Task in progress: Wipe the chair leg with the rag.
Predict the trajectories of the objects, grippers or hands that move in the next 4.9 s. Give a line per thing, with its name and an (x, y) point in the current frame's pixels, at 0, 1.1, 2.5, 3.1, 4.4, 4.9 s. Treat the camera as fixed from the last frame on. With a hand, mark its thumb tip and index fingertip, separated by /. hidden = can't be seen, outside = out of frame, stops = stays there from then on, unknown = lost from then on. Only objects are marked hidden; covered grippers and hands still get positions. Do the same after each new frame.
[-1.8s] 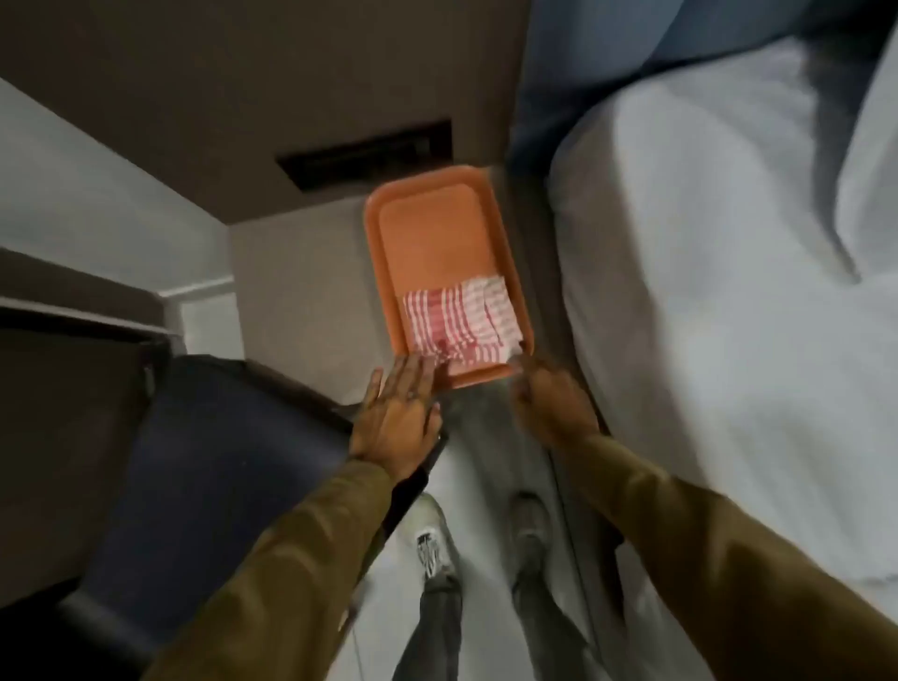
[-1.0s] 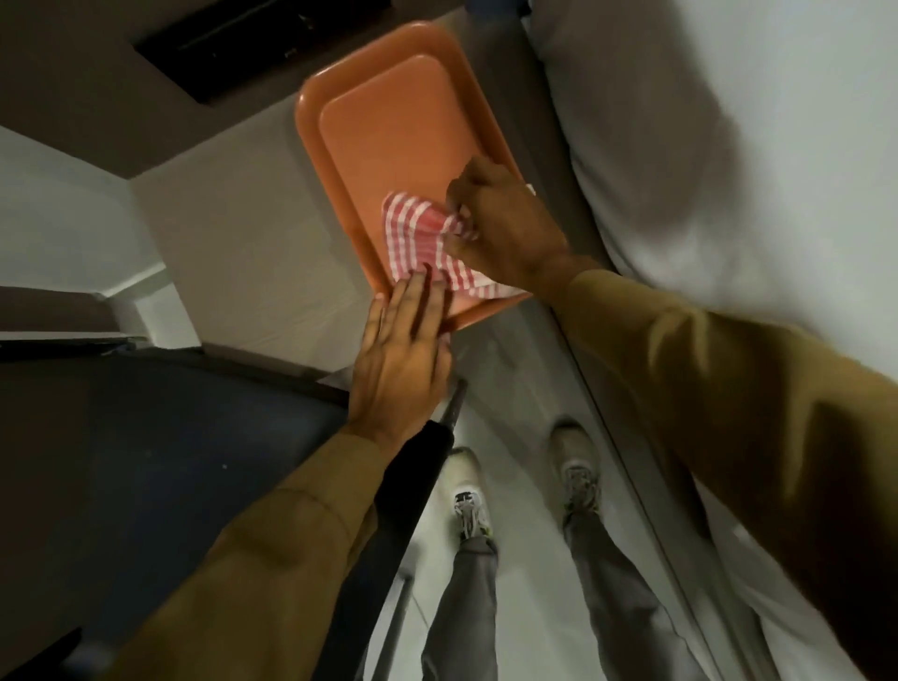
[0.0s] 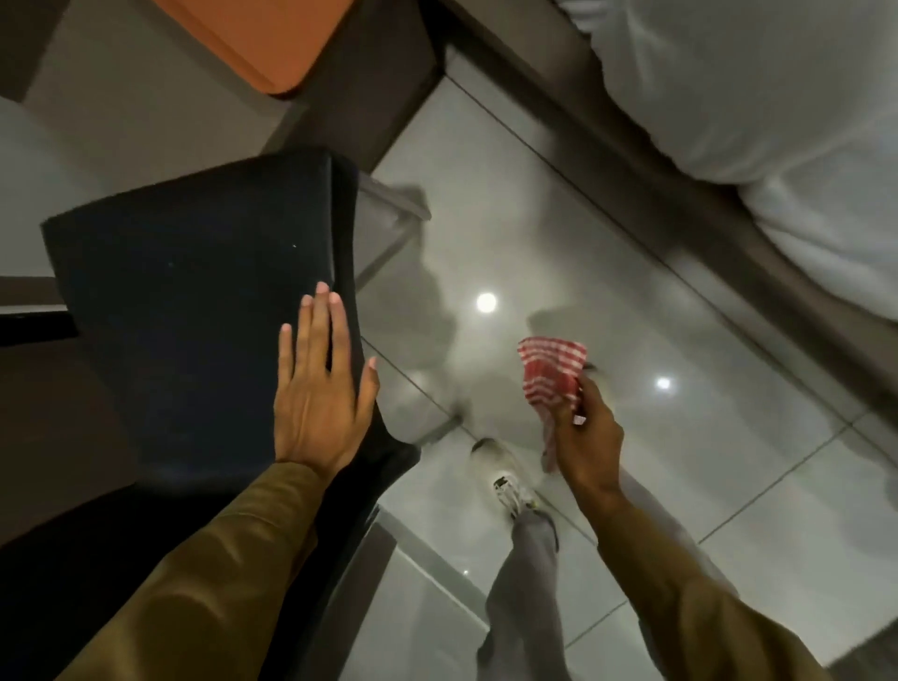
red and white checkered rag: (551, 376) (436, 424) (421, 427) (413, 427) (417, 427) (429, 424)
left hand: (371, 355)/(329, 295) (383, 348)/(350, 299) (379, 347)/(341, 299) (378, 347)/(341, 298) (379, 349)/(344, 301) (378, 348)/(352, 297)
right hand: (563, 398)/(564, 376) (442, 432)/(432, 433) (422, 450)/(391, 458) (421, 439)/(404, 430) (428, 441)/(412, 430) (431, 444)/(419, 433)

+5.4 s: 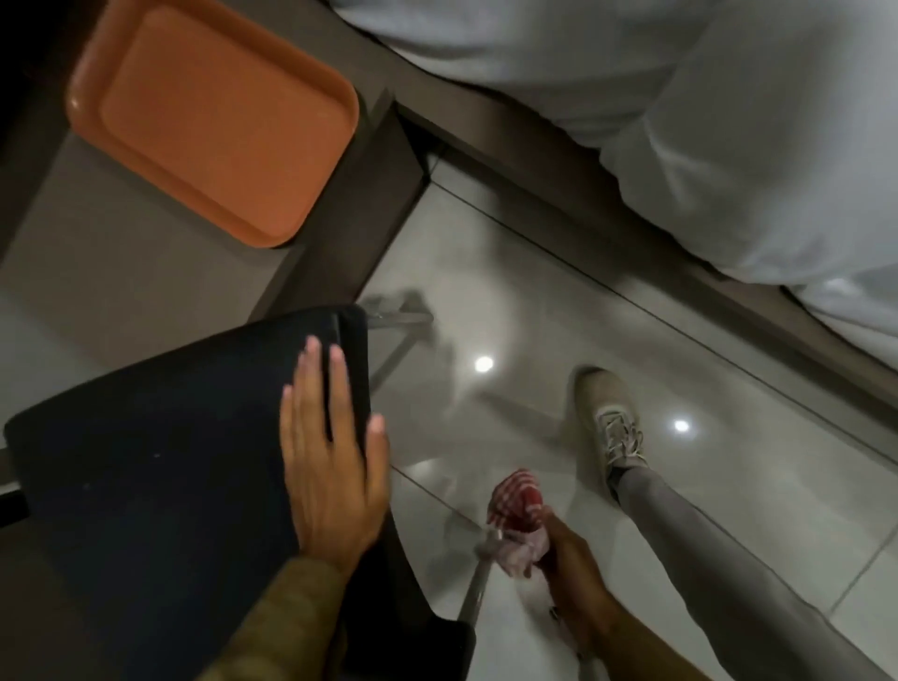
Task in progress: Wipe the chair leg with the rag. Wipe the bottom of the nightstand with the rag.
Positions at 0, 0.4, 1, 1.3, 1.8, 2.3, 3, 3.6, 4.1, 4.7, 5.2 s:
red and white checkered rag: (516, 521) (528, 361) (370, 300) (390, 300) (399, 301) (398, 302) (401, 297) (400, 300) (394, 317) (386, 316) (363, 298)
left hand: (368, 416)/(326, 355) (337, 243)/(287, 206) (333, 248)/(277, 218) (330, 251)/(283, 217) (328, 245)/(292, 218) (331, 250)/(289, 215) (332, 256)/(289, 217) (326, 248)/(286, 208) (338, 243)/(279, 213) (338, 242)/(288, 206) (327, 242)/(279, 213)
right hand: (531, 499)/(503, 519) (560, 353)/(522, 358) (378, 313)/(360, 295) (395, 290)/(391, 287) (404, 302)/(397, 305) (404, 312)/(395, 315) (406, 300)/(398, 305) (408, 304)/(401, 303) (405, 321)/(395, 319) (398, 323)/(387, 313) (373, 314)/(353, 295)

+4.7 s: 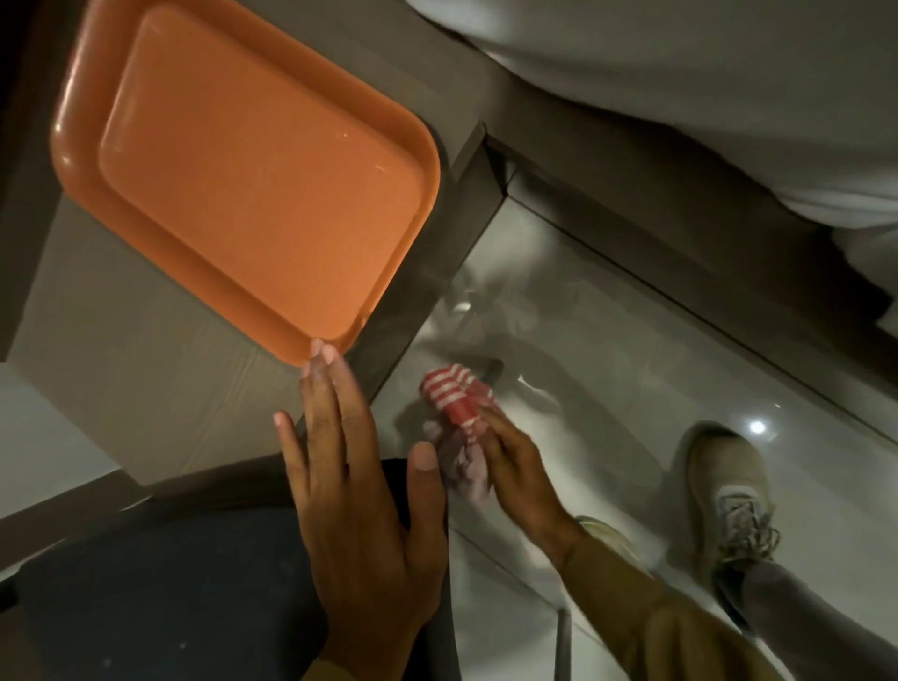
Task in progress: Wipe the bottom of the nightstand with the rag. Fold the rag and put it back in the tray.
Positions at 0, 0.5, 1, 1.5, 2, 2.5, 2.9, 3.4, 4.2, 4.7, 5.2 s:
red and white checkered rag: (459, 414) (438, 433) (459, 414) (579, 399) (513, 466) outside outside hidden (382, 317) (267, 189) (288, 196)
left hand: (416, 436)/(337, 352) (398, 424)/(324, 355) (388, 428)/(326, 356) (310, 431)/(283, 389) (422, 430)/(408, 341) outside (18, 351)/outside unknown
right hand: (475, 428)/(459, 406) (453, 460)/(424, 429) (477, 417)/(459, 411) (634, 363)/(504, 376) (514, 411)/(427, 324) unknown

